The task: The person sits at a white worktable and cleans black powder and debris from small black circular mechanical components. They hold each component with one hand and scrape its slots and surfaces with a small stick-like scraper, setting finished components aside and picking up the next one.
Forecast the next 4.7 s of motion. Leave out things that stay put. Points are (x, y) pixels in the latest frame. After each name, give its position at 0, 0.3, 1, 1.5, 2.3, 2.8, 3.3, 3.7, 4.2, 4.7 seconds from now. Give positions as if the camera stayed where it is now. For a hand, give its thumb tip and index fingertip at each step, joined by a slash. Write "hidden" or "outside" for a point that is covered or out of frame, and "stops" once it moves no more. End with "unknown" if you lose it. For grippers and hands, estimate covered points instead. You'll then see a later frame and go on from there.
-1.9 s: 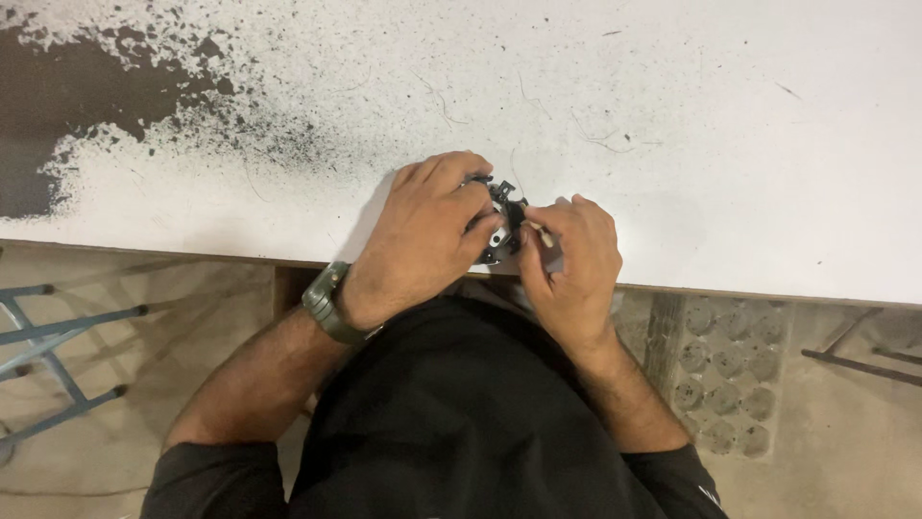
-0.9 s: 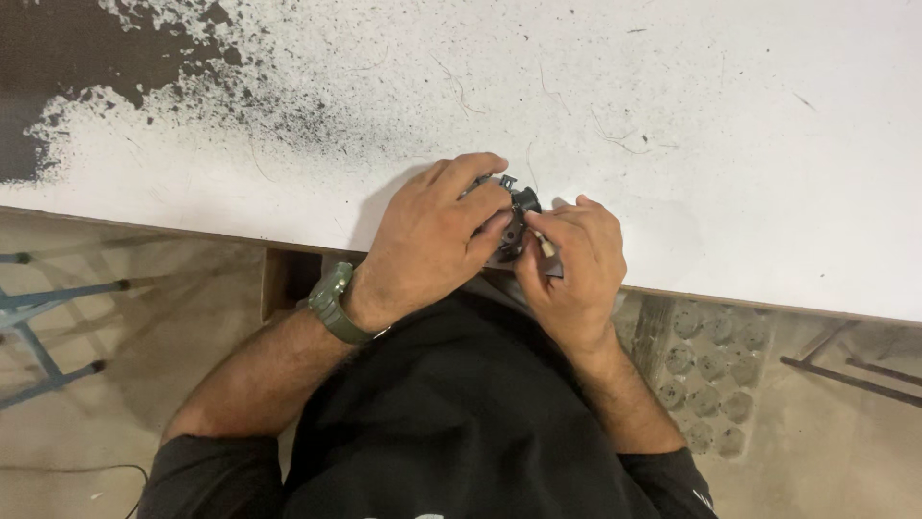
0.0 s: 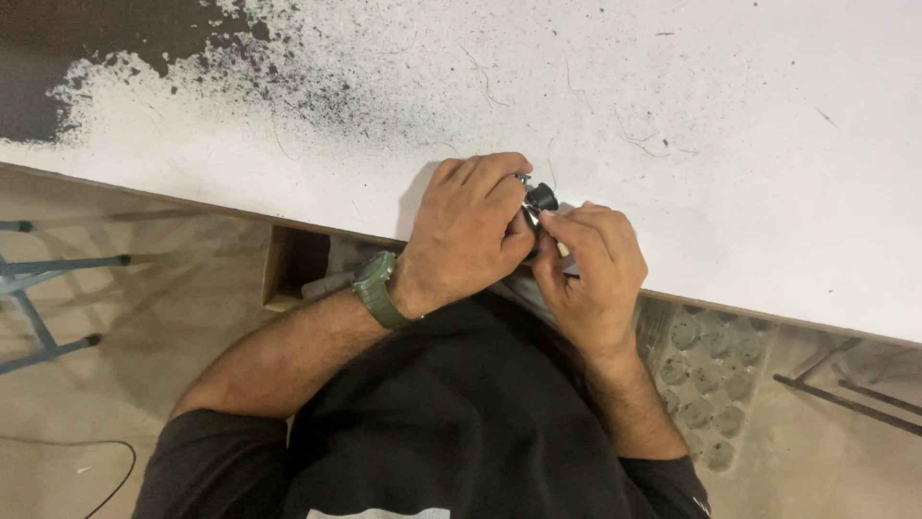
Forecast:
small scraper blade with cream handle: (556, 242) (560, 239) (558, 226) (560, 219) (550, 238) (654, 207) (806, 197) (719, 191) (589, 217) (576, 222)
black circular slotted component: (519, 216) (515, 217) (508, 217) (506, 216) (514, 225) (614, 198) hidden hidden hidden hidden
black circular slotted component: hidden hidden hidden outside outside outside outside (409, 72) (538, 208) (530, 213)
left hand: (514, 213)/(514, 200) (515, 205)/(502, 191) (508, 213)/(509, 173) (501, 213)/(507, 201) (502, 221)/(504, 193) (458, 203)/(454, 200) unknown
right hand: (544, 228)/(548, 217) (550, 233)/(555, 218) (543, 219)/(551, 204) (544, 215)/(549, 202) (536, 230)/(539, 217) (641, 199)/(652, 186) (806, 224)/(827, 210) (718, 202)/(733, 189) (574, 219)/(584, 202) (564, 223)/(575, 203)

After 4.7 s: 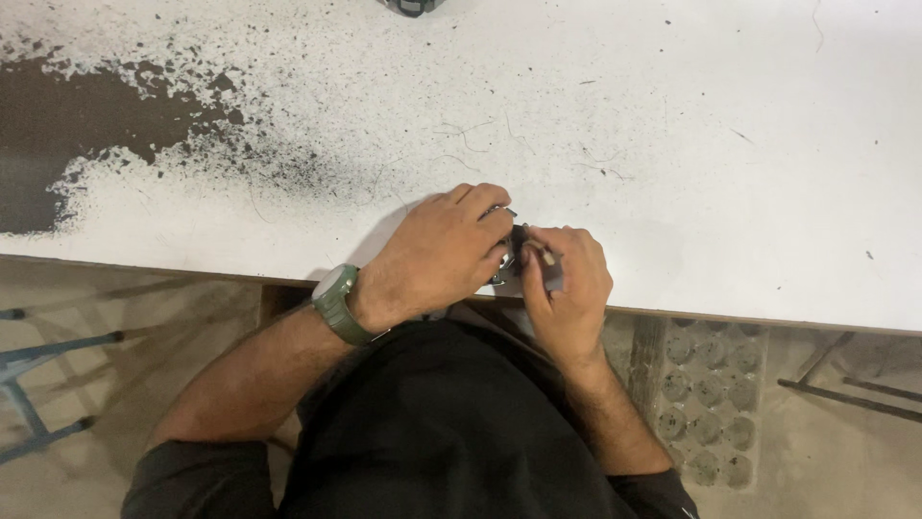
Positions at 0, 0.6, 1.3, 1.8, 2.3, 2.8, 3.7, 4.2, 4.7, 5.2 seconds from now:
small scraper blade with cream handle: (540, 249) (532, 268) (537, 264) (554, 273) (544, 258) (541, 272) (534, 279) (535, 277) (842, 236) (581, 234)
black circular slotted component: (494, 247) (497, 251) (502, 254) (500, 257) (499, 257) (505, 262) (504, 266) (503, 267) hidden hidden
black circular slotted component: hidden hidden hidden hidden hidden hidden hidden (198, 67) (331, 149) (432, 211)
left hand: (502, 255)/(507, 225) (497, 253)/(496, 238) (496, 252)/(494, 235) (495, 245)/(489, 211) (490, 242)/(491, 234) (499, 245)/(500, 234) (486, 259)/(492, 242) (491, 264)/(496, 243) unknown
right hand: (530, 252)/(536, 233) (521, 261)/(527, 247) (526, 262)/(534, 243) (540, 263)/(544, 249) (531, 252)/(538, 240) (527, 264)/(534, 252) (523, 267)/(524, 259) (529, 271)/(523, 259) (833, 260)/(856, 243) (587, 241)/(592, 230)

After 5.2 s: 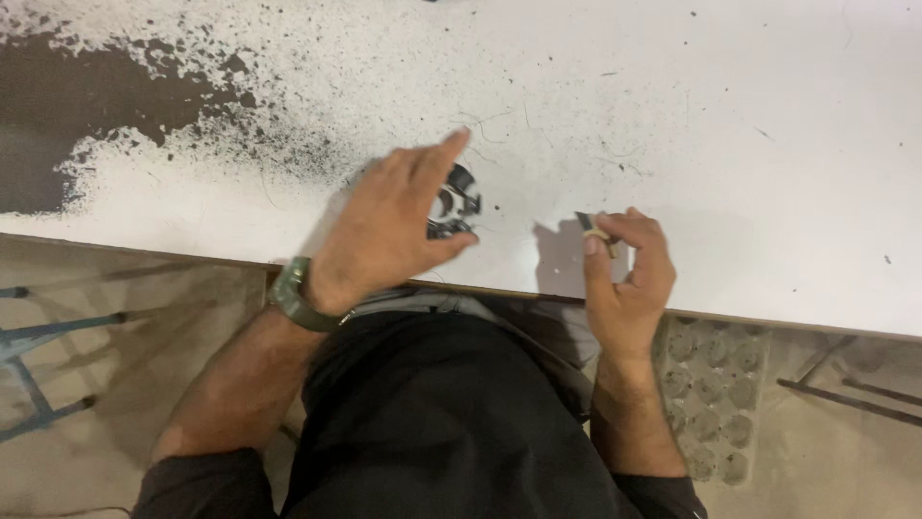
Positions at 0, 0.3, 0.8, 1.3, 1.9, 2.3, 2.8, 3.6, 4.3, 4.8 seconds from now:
small scraper blade with cream handle: (594, 229) (547, 252) (530, 254) (525, 253) (525, 254) (531, 257) (537, 250) (521, 257) (521, 261) (809, 195)
black circular slotted component: (444, 202) (492, 244) (484, 242) (488, 242) (491, 240) (493, 240) (491, 247) (486, 252) (490, 253) (851, 165)
left hand: (467, 247)/(456, 138) (505, 282)/(514, 211) (477, 240)/(466, 216) (493, 246)/(490, 225) (495, 243)/(486, 231) (491, 240)/(487, 226) (492, 239)/(489, 201) (479, 230)/(478, 217) (478, 250)/(478, 233) (422, 86)/(394, 14)
right hand: (600, 237)/(605, 226) (539, 251)/(547, 235) (516, 247)/(523, 234) (517, 255)/(525, 235) (516, 251)/(517, 235) (520, 252)/(520, 238) (528, 250)/(534, 233) (509, 254)/(511, 237) (508, 251)/(505, 236) (800, 210)/(818, 194)

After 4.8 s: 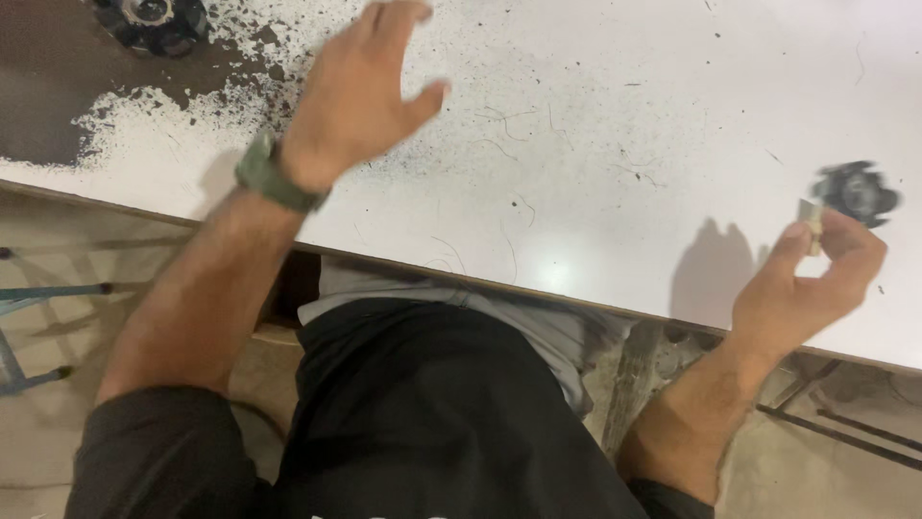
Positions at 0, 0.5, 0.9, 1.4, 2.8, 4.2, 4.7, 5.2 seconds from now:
small scraper blade with cream handle: (811, 222) (542, 86) (427, 347) (557, 250) (540, 249) (541, 255) (553, 256) (545, 248)
black circular slotted component: hidden outside (469, 151) (507, 242) (505, 232) (506, 231) (504, 234) (498, 239)
left hand: (448, 79)/(428, 5) (532, 3)/outside (469, 202)/(453, 108) (515, 286)/(496, 206) (504, 232)/(501, 214) (506, 234)/(503, 221) (500, 228)/(492, 197) (494, 219)/(493, 206)
right hand: (802, 236)/(820, 222) (523, 68)/(529, 55) (419, 359)/(414, 342) (543, 251)/(558, 236) (530, 245)/(538, 229) (531, 252)/(534, 233) (541, 246)/(547, 232) (534, 241)/(539, 228)

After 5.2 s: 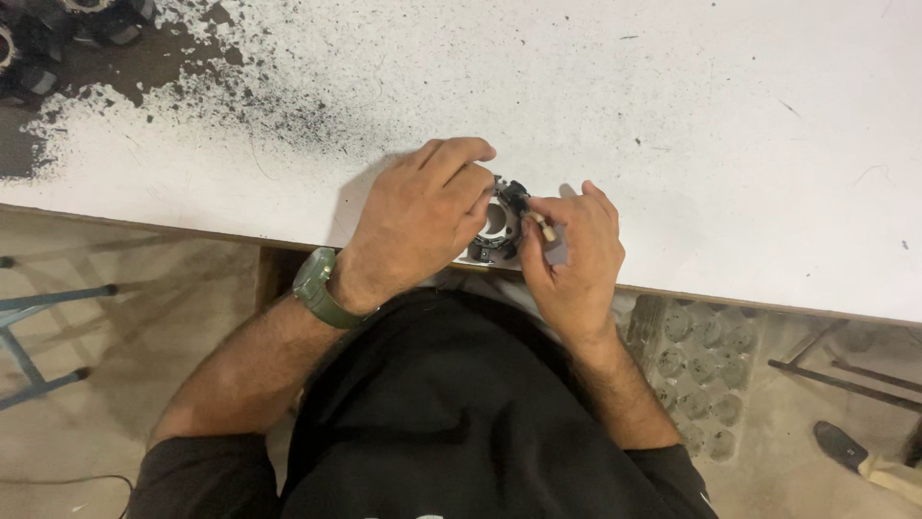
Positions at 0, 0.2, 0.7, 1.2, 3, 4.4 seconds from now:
small scraper blade with cream handle: (542, 225) (541, 224) (538, 224) (531, 224) (528, 239) (746, 176)
left hand: (486, 198)/(484, 185) (484, 218)/(489, 196) (496, 177)/(488, 167) (470, 219)/(474, 203) (473, 225)/(474, 194) (238, 19)/outside
right hand: (530, 218)/(534, 204) (531, 220)/(533, 205) (525, 218)/(526, 203) (519, 220)/(520, 203) (515, 232)/(516, 218) (746, 196)/(762, 178)

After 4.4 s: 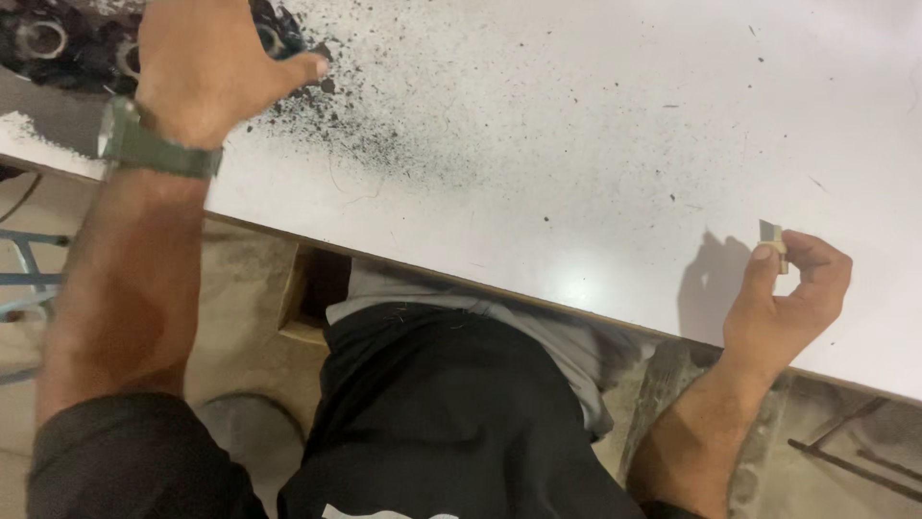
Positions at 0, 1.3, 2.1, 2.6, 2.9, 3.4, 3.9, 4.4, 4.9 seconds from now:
small scraper blade with cream handle: (772, 241) (575, 277) (571, 279) (568, 283) (579, 281) (573, 270) (574, 266) (564, 282) (557, 282)
black circular slotted component: (256, 39) (544, 253) (544, 257) (541, 254) (543, 255) (540, 259) (540, 263) stops
left hand: (330, 55)/(261, 0) (536, 265)/(531, 239) (535, 259)/(527, 249) (530, 259)/(530, 245) (526, 253)/(526, 218) (526, 247)/(532, 220) (529, 246)/(533, 232) (514, 260)/(519, 240) (515, 266)/(519, 245)
right hand: (771, 259)/(787, 245) (561, 269)/(574, 256) (558, 275)/(566, 259) (556, 276)/(558, 260) (565, 272)/(572, 259) (560, 259)/(567, 249) (564, 258)/(568, 244) (552, 277)/(554, 262) (548, 275)/(549, 264)

